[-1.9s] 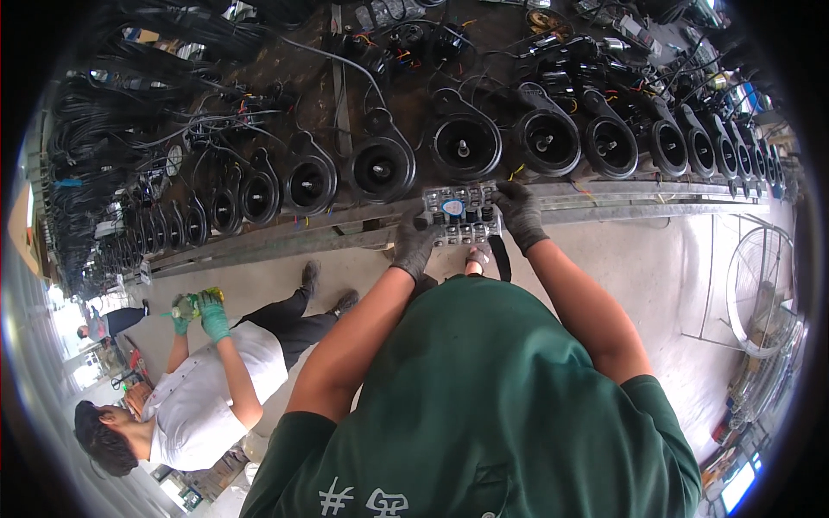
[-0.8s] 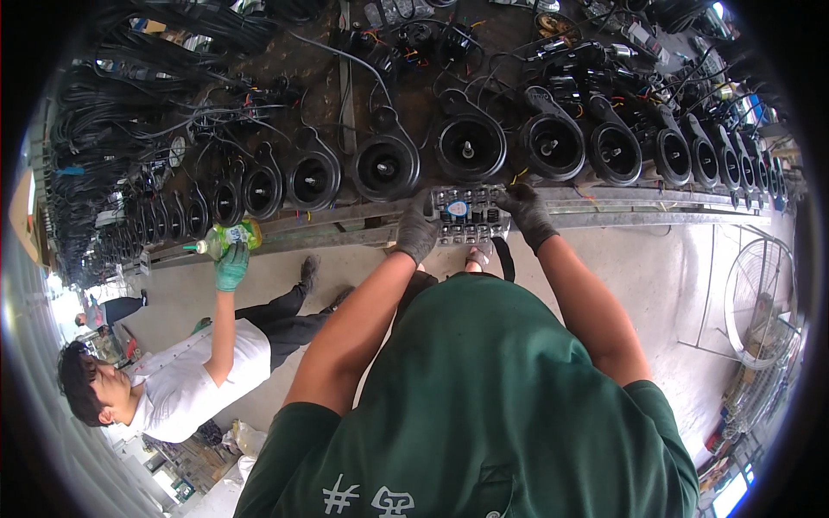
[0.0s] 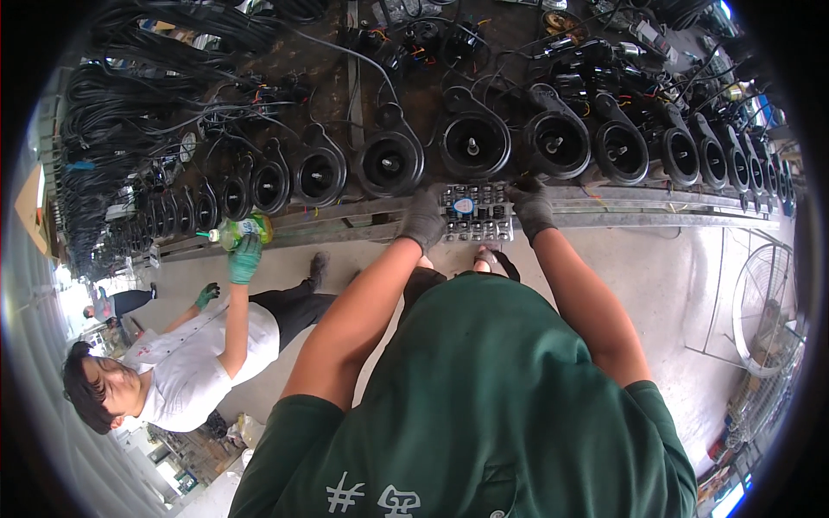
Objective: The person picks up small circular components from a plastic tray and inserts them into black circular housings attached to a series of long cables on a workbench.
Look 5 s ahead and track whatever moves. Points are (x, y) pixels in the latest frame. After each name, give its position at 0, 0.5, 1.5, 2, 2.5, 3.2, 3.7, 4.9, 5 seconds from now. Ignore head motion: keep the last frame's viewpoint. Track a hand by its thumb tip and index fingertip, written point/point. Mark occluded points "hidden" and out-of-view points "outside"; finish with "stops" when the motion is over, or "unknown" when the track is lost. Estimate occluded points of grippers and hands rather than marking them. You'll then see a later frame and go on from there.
clear plastic tray of circular components: (475, 212) (474, 215) (526, 234) (606, 237) (608, 187) (601, 159) (598, 155) (607, 155) (605, 151)
left hand: (446, 213)/(446, 186) (446, 210)/(448, 189) (493, 224)/(492, 200) (482, 147)/(479, 142) (469, 152)/(475, 142) (474, 160)/(472, 150) (487, 151)/(478, 146) (492, 143)/(490, 142) (508, 161)/(503, 140)
right hand: (504, 186)/(505, 177) (504, 226)/(509, 228) (548, 250)/(533, 225) (622, 276)/(612, 243) (646, 227)/(625, 195) (654, 182)/(621, 159) (655, 183)/(620, 163) (626, 205)/(621, 163) (651, 190)/(622, 158)

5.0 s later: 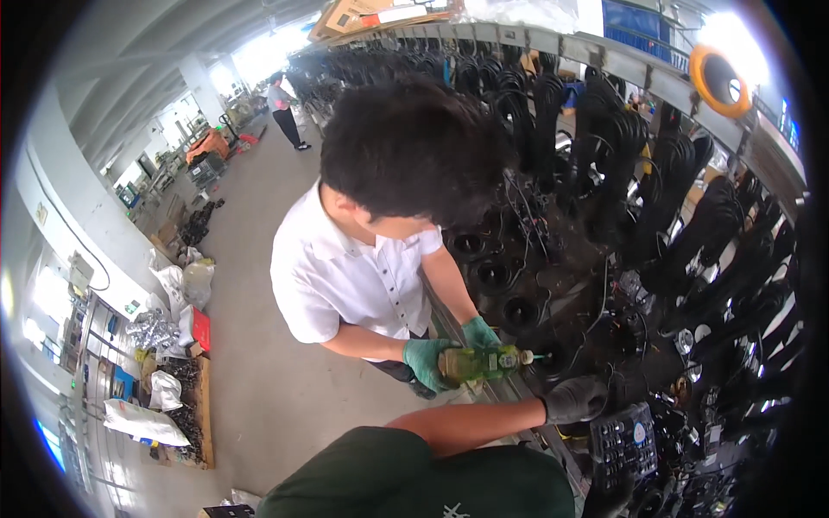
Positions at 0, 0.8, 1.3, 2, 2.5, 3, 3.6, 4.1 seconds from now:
clear plastic tray of circular components: (624, 444) (619, 452) (623, 455) (635, 488) (636, 498) stops
small circular metal component: hidden hidden (596, 439) (612, 427) hidden hidden hidden hidden
left hand: (595, 406)/(601, 397) (581, 446)/(605, 426) (585, 456)/(604, 437) (613, 425)/(609, 424) (608, 422)/(606, 418) (595, 419)/(600, 414) stops
right hand: (626, 475)/(625, 456) (631, 481)/(622, 443) (633, 492)/(630, 444) outside/(639, 483) outside/(637, 494) stops

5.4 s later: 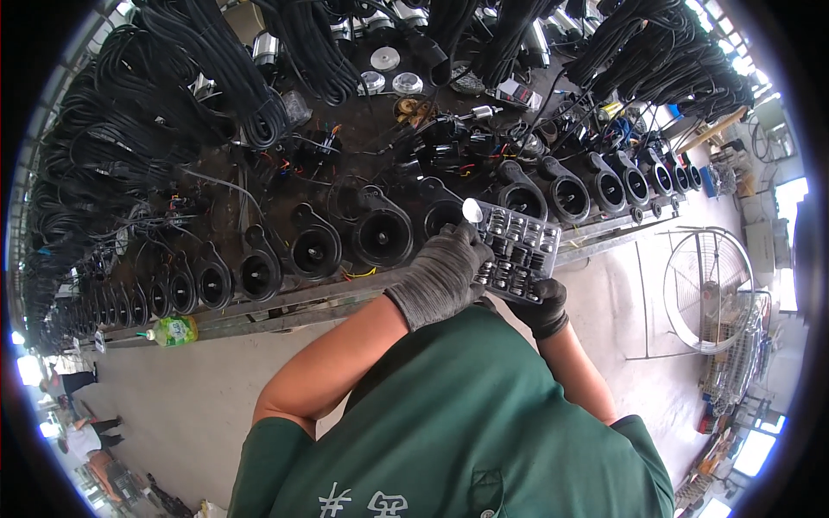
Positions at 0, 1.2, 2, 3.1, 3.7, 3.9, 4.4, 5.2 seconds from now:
clear plastic tray of circular components: (510, 253) (565, 212) (568, 209) (568, 211) (578, 215) (576, 215) (596, 206) (600, 209)
small circular metal component: hidden (426, 231) hidden (447, 227) stops
left hand: (480, 288)/(481, 257) (431, 222)/(424, 218) (427, 234)/(426, 224) (561, 247)/(559, 213) (565, 251)/(560, 220) (574, 222)/(565, 199) (507, 207)/(496, 206) (492, 214)/(490, 210)
right hand: (544, 288)/(506, 239) (599, 244)/(561, 208) (600, 238)/(563, 209) (598, 242)/(558, 215) (603, 245)/(567, 214) (601, 243)/(571, 213) (620, 239)/(597, 207) (624, 239)/(601, 204)

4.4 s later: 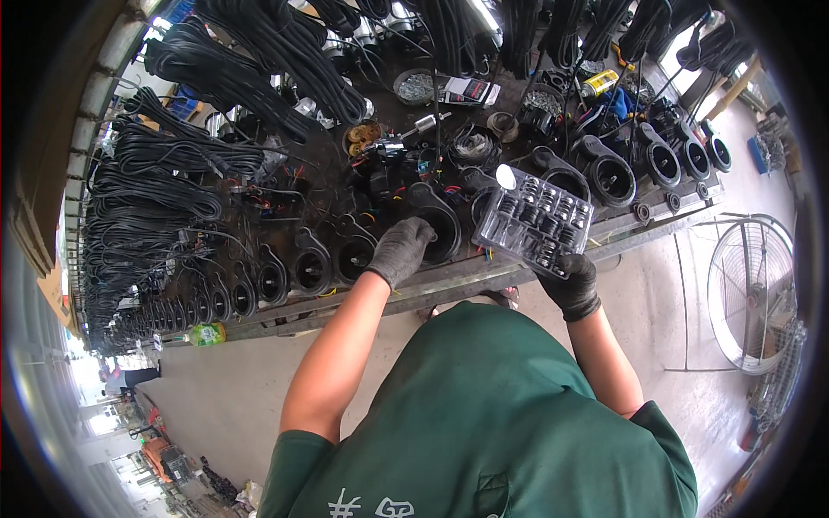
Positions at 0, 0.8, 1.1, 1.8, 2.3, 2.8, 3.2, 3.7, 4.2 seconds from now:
clear plastic tray of circular components: (534, 221) (540, 225) (541, 222) (543, 227) (544, 228) (546, 227) (560, 214) (601, 224) (600, 224)
small circular metal component: (429, 237) hidden hidden hidden (446, 233) (446, 233) hidden hidden hidden
left hand: (430, 231)/(426, 229) (426, 236)/(427, 231) (421, 238)/(423, 230) (428, 236)/(429, 224) (551, 280)/(556, 239) (540, 282)/(542, 251) (496, 218)/(488, 200) (489, 218)/(492, 199) (490, 220)/(488, 212)
right hand: (566, 263)/(543, 220) (573, 264)/(549, 216) (580, 261)/(547, 220) (579, 262)/(544, 227) (585, 254)/(540, 228) (570, 273)/(538, 233) (592, 250)/(567, 218) (624, 264)/(611, 232) (627, 265)/(610, 231)

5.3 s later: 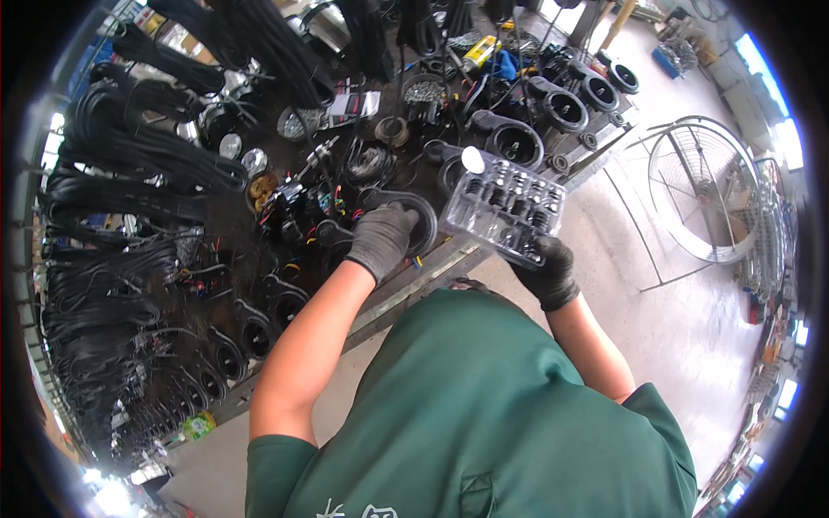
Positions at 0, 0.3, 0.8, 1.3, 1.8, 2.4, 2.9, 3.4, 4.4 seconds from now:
clear plastic tray of circular components: (503, 207) (500, 207) (502, 204) (520, 166) (552, 150) (567, 154) (573, 155) (567, 147) (552, 144)
left hand: (406, 227)/(407, 222) (398, 229)/(400, 224) (399, 242)/(399, 229) (393, 238)/(395, 234) (536, 148)/(524, 112) (544, 160)/(537, 124) (548, 160)/(540, 130) (442, 183)/(436, 190) (449, 189)/(444, 187)
right hand: (542, 242)/(514, 211) (537, 244)/(506, 205) (547, 235)/(511, 203) (571, 173)/(523, 154) (592, 151)/(537, 137) (602, 149)/(549, 134) (605, 146)/(553, 131) (601, 137)/(558, 126) (585, 133)/(549, 131)

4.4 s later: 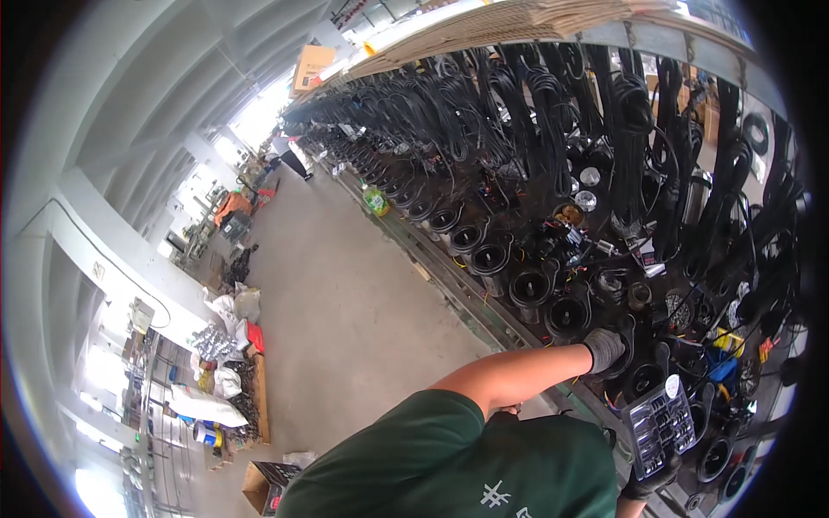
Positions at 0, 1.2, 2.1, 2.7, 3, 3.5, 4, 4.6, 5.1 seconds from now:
clear plastic tray of circular components: (659, 426) (652, 421) (653, 440) (661, 461) (671, 465) (699, 461) (708, 462) (703, 458) (701, 465)
left hand: (607, 354)/(609, 350) (612, 353)/(617, 345) (658, 423)/(676, 413) (646, 383)/(646, 379) (648, 382)/(645, 378) (636, 378)/(638, 372) (635, 375)/(638, 370) (635, 374)/(637, 370) (699, 464)/(722, 442)
right hand: (673, 454)/(671, 421) (670, 447)/(669, 412) (663, 459)/(662, 428) (668, 493)/(677, 462) (680, 495)/(687, 463) (707, 487)/(712, 454) (718, 485)/(721, 455) (714, 479)/(714, 451) (706, 477)/(708, 449)

